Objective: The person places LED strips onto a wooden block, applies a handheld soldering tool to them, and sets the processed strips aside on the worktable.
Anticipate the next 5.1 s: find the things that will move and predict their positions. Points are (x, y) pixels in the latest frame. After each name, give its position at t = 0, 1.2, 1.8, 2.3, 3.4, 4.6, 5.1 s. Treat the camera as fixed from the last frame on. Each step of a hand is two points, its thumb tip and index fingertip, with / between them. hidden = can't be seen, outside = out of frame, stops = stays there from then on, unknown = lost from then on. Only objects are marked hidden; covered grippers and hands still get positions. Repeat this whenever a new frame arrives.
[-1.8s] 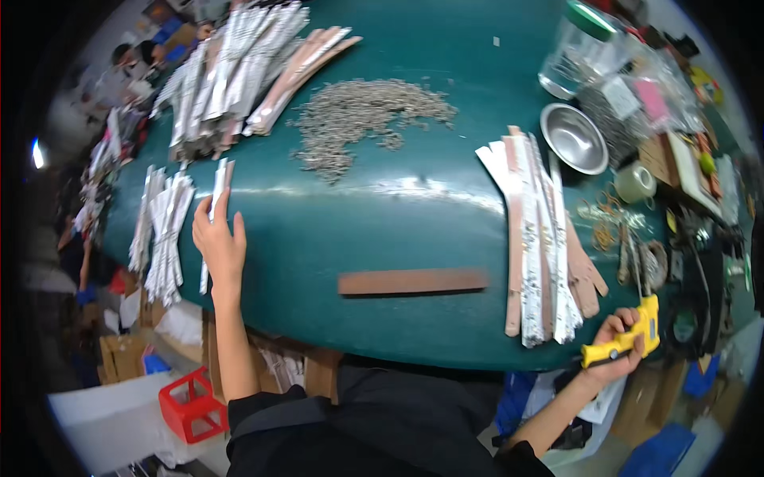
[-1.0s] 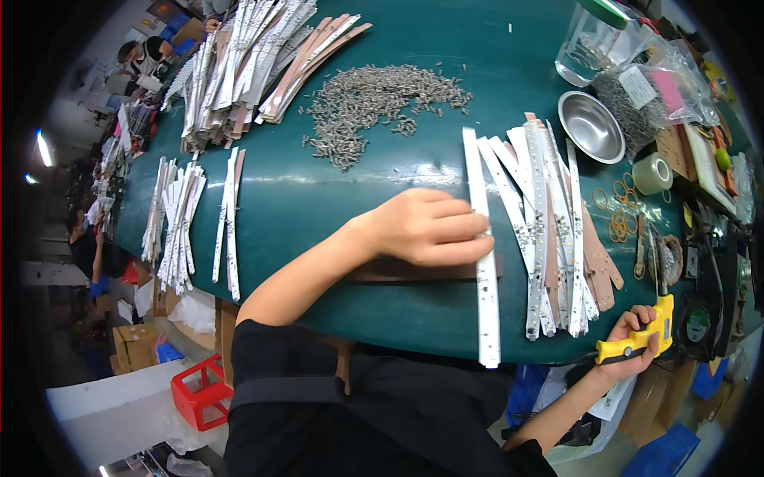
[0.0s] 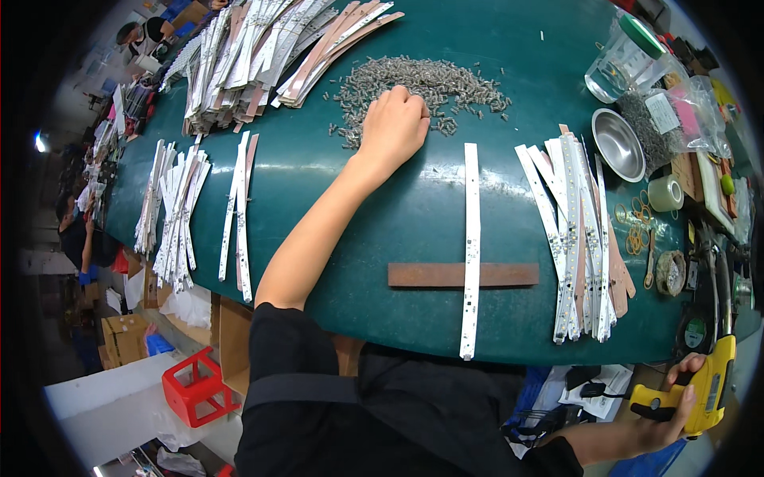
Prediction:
yellow soldering gun: (709, 384) (583, 319) (585, 320) (588, 320) (564, 324) (596, 332) (581, 318)
left hand: (424, 117)/(420, 111) (457, 234)/(463, 229) (461, 239)/(468, 232) (465, 239)/(471, 236) (465, 238)/(466, 230) (465, 240)/(468, 230) (468, 283)/(487, 256)
right hand: (690, 388)/(702, 359) (564, 342)/(565, 291) (563, 344)/(563, 295) (565, 347)/(565, 297) (538, 346)/(565, 286) (570, 353)/(597, 296) (563, 326)/(609, 294)

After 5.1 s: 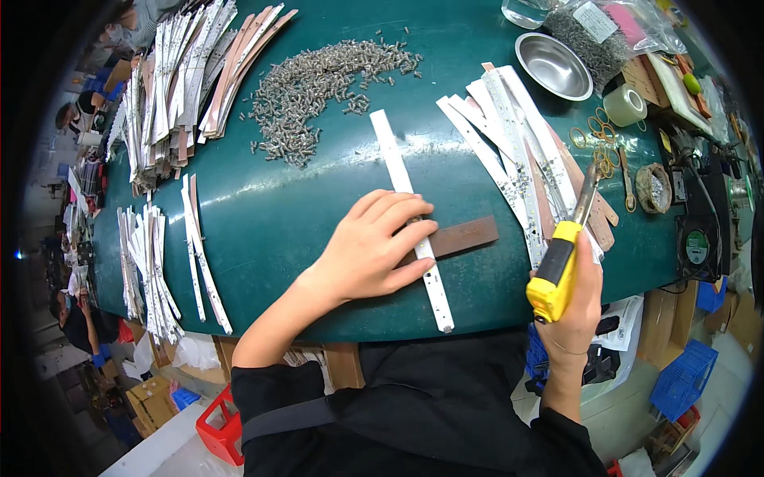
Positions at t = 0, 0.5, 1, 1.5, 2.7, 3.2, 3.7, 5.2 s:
yellow soldering gun: (559, 265) (550, 282) (579, 290) (597, 300) (550, 268) (556, 267) (568, 270) (531, 278)
white LED strip: (414, 218) (358, 233) stops
white LED strip: hidden (464, 181) (416, 218) (415, 220) (415, 220) (415, 220) (425, 220) (426, 219)
left hand: (422, 259)/(432, 226) (383, 256)/(398, 215) (414, 234)/(426, 206) (380, 76)/(381, 72) (393, 207)/(394, 196) (396, 209)/(397, 203) (405, 215)/(409, 206) (404, 210)/(405, 194)
right hand: (543, 277)/(582, 232) (527, 287)/(575, 240) (536, 303)/(598, 245) (562, 317)/(603, 249) (537, 302)/(514, 238) (548, 301)/(515, 254) (553, 303)/(536, 243) (501, 313)/(512, 240)

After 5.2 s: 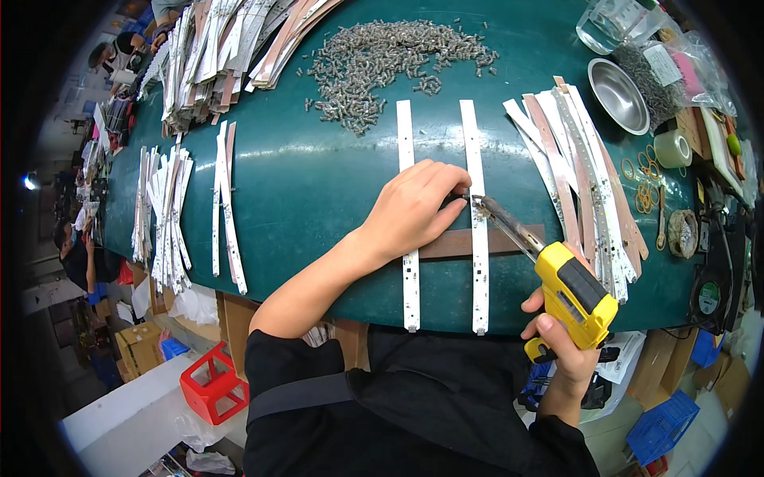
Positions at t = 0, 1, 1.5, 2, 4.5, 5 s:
yellow soldering gun: (571, 292) (604, 286) (526, 293) (591, 220) hidden (580, 223)
white LED strip: (479, 213) (481, 216) (430, 218) (422, 219) stops
white LED strip: hidden (552, 181) (496, 209) (494, 208) hidden (480, 219)
left hand: (458, 201)/(464, 185) (456, 205)/(473, 187) (430, 229)/(440, 209) (385, 96)/(388, 87) (392, 59)/(388, 63) (452, 173)/(453, 162)
right hand: (539, 321)/(558, 252) (579, 294)/(625, 260) (517, 313)/(554, 256) (575, 242)/(565, 193) unknown

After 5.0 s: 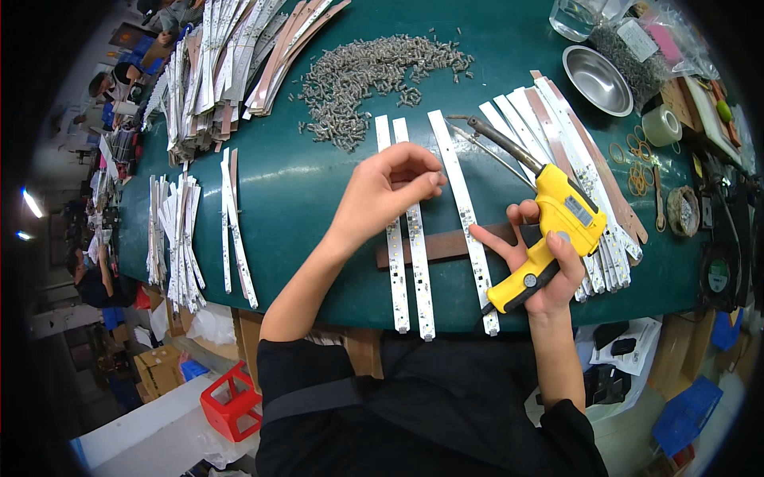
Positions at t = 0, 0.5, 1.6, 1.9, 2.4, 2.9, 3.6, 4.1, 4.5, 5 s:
yellow soldering gun: (566, 212) (566, 212) (578, 289) (581, 292) (572, 293) (566, 291) (601, 276) (590, 298) (520, 296) (614, 232)
white LED strip: (468, 219) (468, 220) (469, 220) (470, 220) (470, 220) (470, 220) (470, 220) (470, 221) (433, 222) (438, 212)
white LED strip: hidden hidden hidden hidden hidden hidden hidden (497, 184) (476, 200) (470, 202)
left hand: (435, 179)/(436, 168) (446, 210)/(450, 204) (449, 214)/(450, 199) (451, 211)/(456, 205) (451, 210)/(455, 200) (451, 210)/(454, 198) (448, 211)/(453, 194) (467, 270)/(486, 255) (423, 270)/(435, 242) (445, 236)/(394, 174)
right hand: (553, 240)/(535, 188) (551, 241)/(537, 186) (551, 317)/(570, 244) (549, 319)/(572, 248) (543, 321)/(564, 249) (535, 316)/(559, 246) (588, 286)/(628, 243) (577, 292)/(622, 264) (511, 305)/(548, 256) (606, 261)/(586, 205)

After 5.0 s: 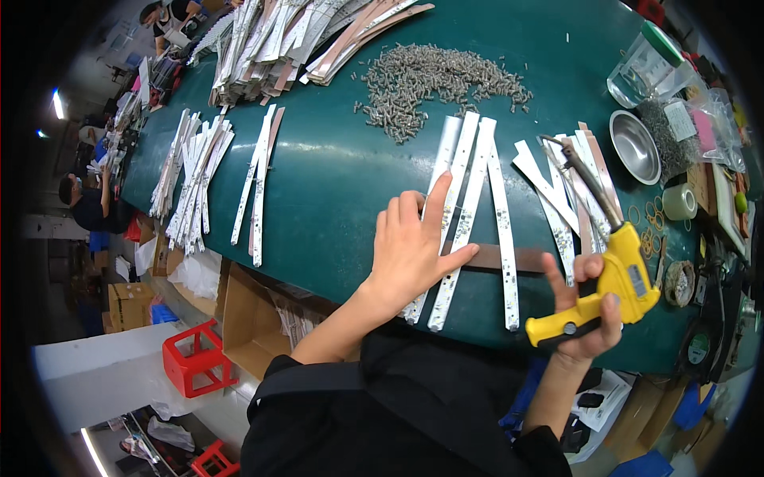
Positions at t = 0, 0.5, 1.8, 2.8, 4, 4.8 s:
white LED strip: (431, 219) (368, 190) hidden hidden hidden hidden
white LED strip: (448, 217) (374, 192) hidden hidden hidden hidden
white LED strip: (467, 222) (379, 194) hidden hidden hidden hidden
white LED strip: (503, 223) (503, 223) (503, 223) (503, 223) (503, 223) (477, 233)
left hand: (468, 247)/(439, 175) (377, 206)/(353, 162) (467, 202)/(482, 185) (446, 157)/(458, 152) (459, 213)/(461, 202) (456, 222)/(464, 217)
right hand: (610, 300)/(603, 249) (600, 291)/(597, 243) (615, 303)/(611, 272) (611, 298)/(607, 253) (611, 296)/(604, 252) unknown

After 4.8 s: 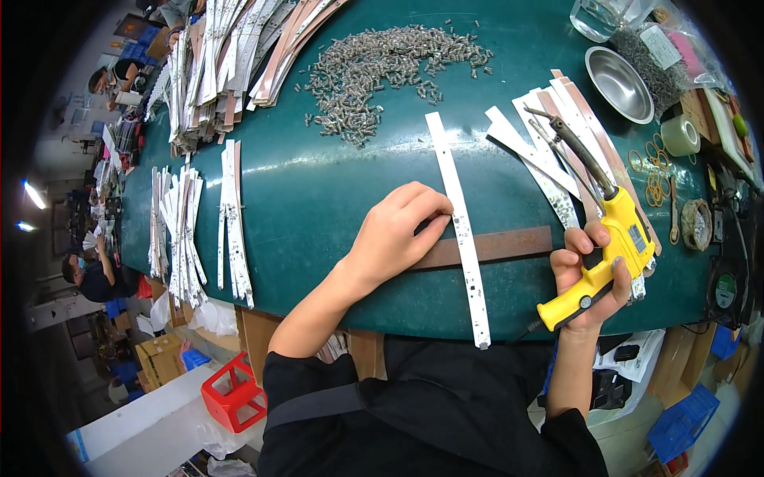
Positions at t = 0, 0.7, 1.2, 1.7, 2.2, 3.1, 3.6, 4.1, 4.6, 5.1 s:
yellow soldering gun: (624, 238) (625, 240) (623, 234) (626, 228) (626, 226) (592, 239) (618, 258) (582, 303) (583, 295) (587, 292)
white LED strip: (462, 227) (463, 228) (468, 222) (470, 219) (473, 215) (474, 227) stops
left hand: (439, 216)/(446, 209) (443, 219)/(448, 213) (447, 217)/(451, 213) (459, 219)/(463, 208) (461, 217)/(463, 208) (461, 225)/(464, 219) (446, 221)/(454, 213) (447, 223)/(446, 206) stops

